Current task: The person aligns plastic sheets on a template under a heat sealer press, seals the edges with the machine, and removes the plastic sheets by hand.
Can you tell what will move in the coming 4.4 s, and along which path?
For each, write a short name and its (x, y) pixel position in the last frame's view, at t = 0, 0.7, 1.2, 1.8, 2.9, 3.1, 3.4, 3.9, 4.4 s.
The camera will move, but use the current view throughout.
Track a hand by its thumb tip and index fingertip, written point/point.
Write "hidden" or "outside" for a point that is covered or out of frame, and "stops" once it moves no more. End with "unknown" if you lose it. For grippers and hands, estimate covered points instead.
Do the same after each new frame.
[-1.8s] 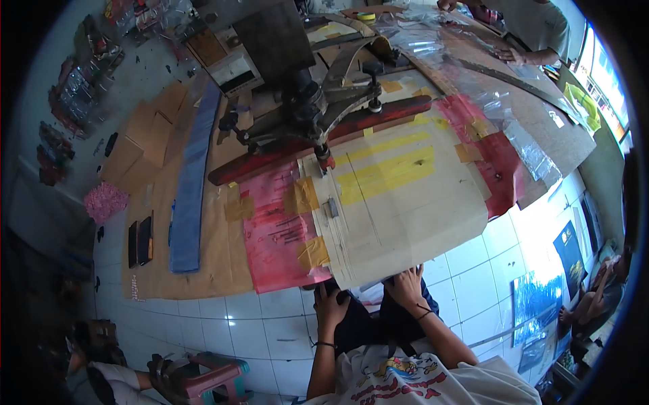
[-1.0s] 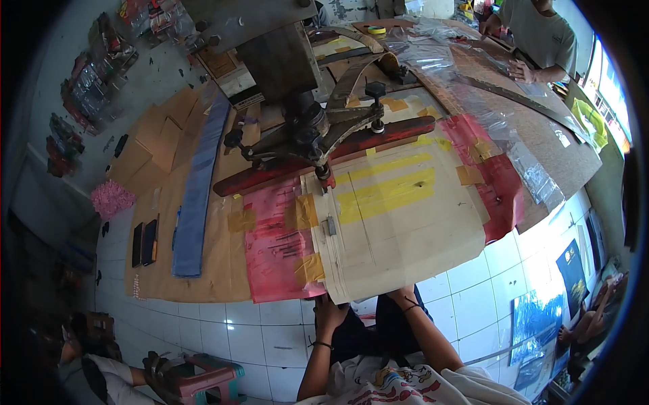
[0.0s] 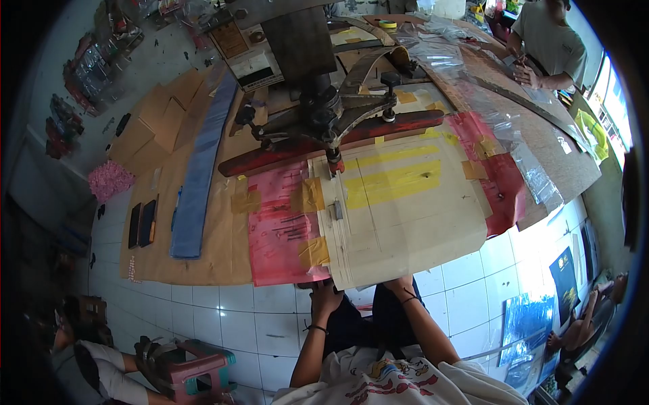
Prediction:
left hand: (344, 288)/(337, 277) (351, 285)/(344, 281) (367, 239)/(359, 218) (370, 222)/(360, 187) (369, 220)/(357, 195) (362, 213)/(351, 189) (360, 207)/(343, 169) (349, 194)/(351, 188) (350, 204)/(354, 202)
right hand: (380, 269)/(384, 261) (392, 274)/(395, 264) (401, 203)/(395, 188) (366, 180)/(364, 158) (380, 184)/(383, 168) (384, 179)/(388, 170) (396, 171)/(394, 163) (393, 187)/(390, 183) (400, 200)/(389, 196)

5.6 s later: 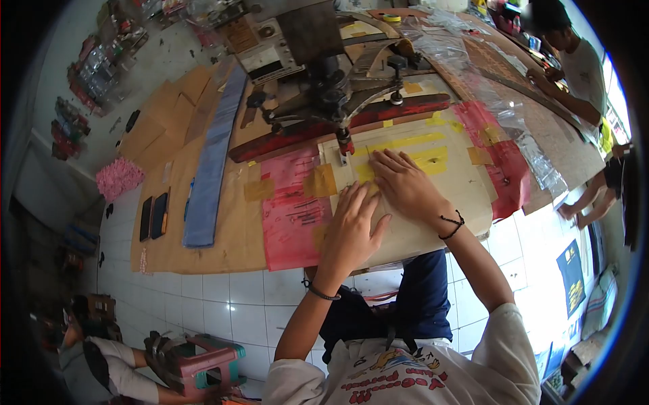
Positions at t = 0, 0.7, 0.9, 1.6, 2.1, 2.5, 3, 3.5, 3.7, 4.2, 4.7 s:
clear plastic sheet: (383, 221) (383, 243) (383, 248) (388, 249) (387, 250) (389, 250) (386, 236) (383, 227) (383, 225) stops
left hand: (388, 218)/(376, 193) (385, 239)/(382, 223) (388, 246)/(377, 222) (381, 237)/(375, 215) (380, 237)/(374, 215) (381, 236)/(374, 216) (389, 241)/(379, 223) (389, 240)/(376, 219) (389, 240)/(377, 219) (391, 239)/(377, 219) (388, 232)/(377, 211)
right hand: (379, 180)/(375, 162) (387, 205)/(386, 186) (389, 217)/(387, 200) (385, 213)/(384, 192) (386, 216)/(383, 194) (387, 217)/(385, 200) (362, 166)/(363, 147) (360, 156)/(361, 131) (357, 155)/(359, 130) (355, 158)/(359, 145) (347, 158)/(355, 140)

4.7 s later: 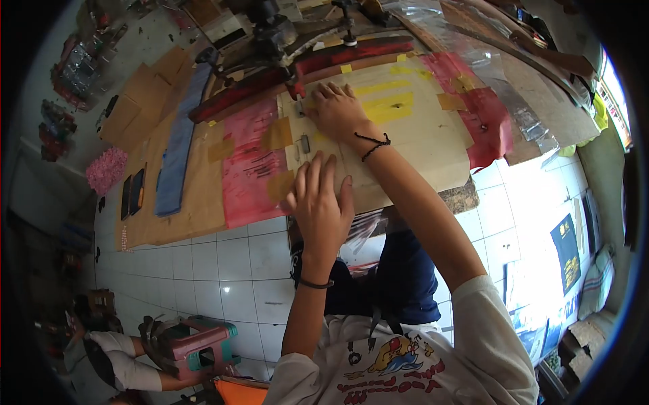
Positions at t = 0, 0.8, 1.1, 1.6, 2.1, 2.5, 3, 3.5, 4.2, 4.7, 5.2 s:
clear plastic sheet: (343, 172) (341, 168) (343, 167) (340, 165) (342, 165) (346, 166) (347, 166) (346, 166) (345, 166) (346, 159) (343, 158)
white tape roll: hidden hidden hidden hidden hidden hidden hidden hidden (166, 154) (166, 154) (197, 140)
left hand: (345, 179)/(332, 158) (344, 181)/(330, 158) (342, 180)/(331, 157) (343, 182)/(330, 159) (346, 184)/(329, 159) (346, 184)/(329, 158) (346, 184)/(330, 158) (347, 184)/(330, 158) (338, 211)/(332, 186) (205, 190)/(171, 171) (202, 169)/(207, 173)
right hand: (306, 110)/(315, 94) (311, 113)/(313, 102) (310, 114)/(313, 100) (311, 112)/(313, 102) (310, 111)/(314, 97) (309, 112)/(314, 97) (308, 113)/(314, 96) (312, 118)/(313, 98) (346, 141)/(341, 120) (347, 141)/(344, 121) (353, 137)/(346, 125)

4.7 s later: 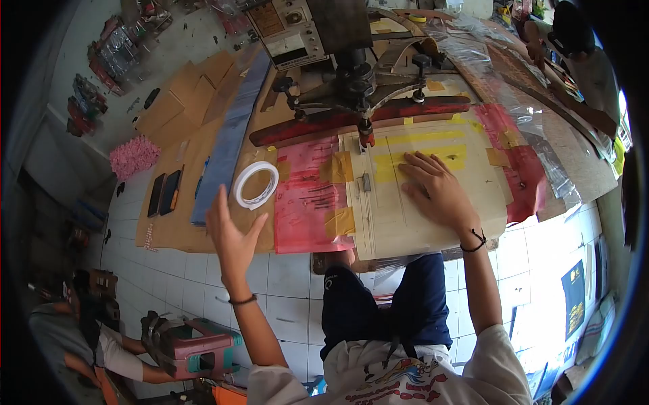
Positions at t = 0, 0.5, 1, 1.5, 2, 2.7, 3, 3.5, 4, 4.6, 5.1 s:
white tape roll: (256, 184) (281, 172) (467, 217) (502, 61) (470, 50) outside hidden hidden hidden hidden hidden
left hand: (259, 212)/(225, 188) (264, 193)/(267, 197) (426, 267)/(422, 248) (424, 230)/(424, 221) (420, 230)/(418, 219) (424, 240)/(417, 226) (417, 253)/(412, 247) (369, 296)/(354, 280) (354, 263)/(351, 256) (356, 267)/(350, 263) (366, 266)/(369, 260)
right hand: (408, 187)/(406, 167) (414, 185)/(409, 172) (450, 233)/(441, 199) (505, 62)/(500, 62) (466, 48)/(472, 56) (485, 54)/(479, 55) (492, 290)/(483, 287) (414, 262)/(423, 251) (414, 251)/(420, 239) (411, 250)/(416, 240) (436, 266)/(435, 258)

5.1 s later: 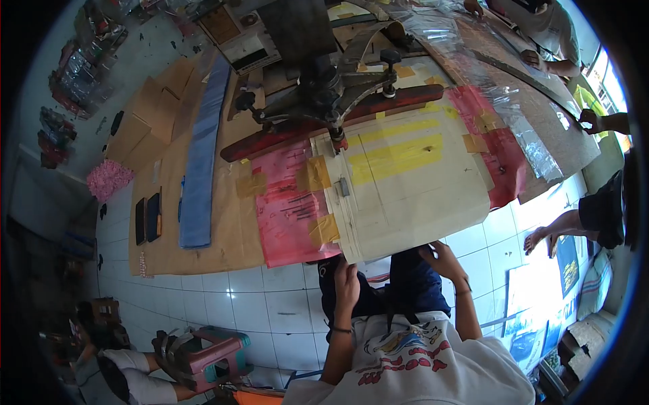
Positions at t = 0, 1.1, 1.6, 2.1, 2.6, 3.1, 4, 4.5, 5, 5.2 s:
clear plastic sheet: (379, 198) (384, 199) (384, 206) (428, 223) (485, 258) (440, 269) (378, 283) (387, 225) (381, 225) (382, 225)
left hand: (355, 261)/(357, 254) (385, 258)/(388, 252) (379, 279)/(383, 274) (394, 305)/(394, 300) (359, 274)/(357, 272) (338, 296)/(334, 295) (432, 281)/(429, 261) (368, 191)/(360, 155) (391, 218)/(375, 191) (384, 212)/(365, 183)
right hand: (422, 252)/(421, 243) (381, 195)/(381, 165) (381, 196)/(385, 164) (475, 184)/(479, 171) unknown

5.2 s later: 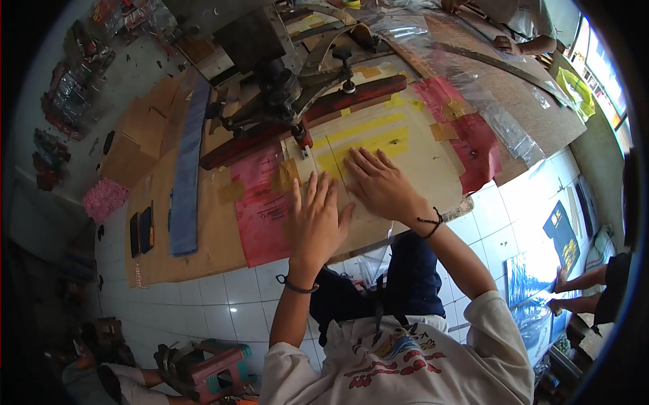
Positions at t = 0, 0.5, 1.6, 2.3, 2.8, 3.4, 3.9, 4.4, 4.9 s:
clear plastic sheet: (359, 221) (357, 213) (380, 243) (355, 218) (352, 209) (344, 205) (349, 208) (351, 205) (339, 200)
left hand: (352, 205)/(332, 179) (396, 258)/(373, 233) (383, 285)/(375, 289) (334, 224)/(321, 213) (349, 206)/(329, 177) (346, 204)/(330, 175) (342, 199)/(327, 171) stops
right hand: (350, 186)/(350, 159) (347, 170)/(344, 147) (391, 199)/(386, 176) (343, 171)/(335, 152) (345, 168)/(332, 149) (325, 156)/(315, 136) (334, 162)/(328, 146) (340, 158)/(333, 140) (311, 151)/(303, 132)

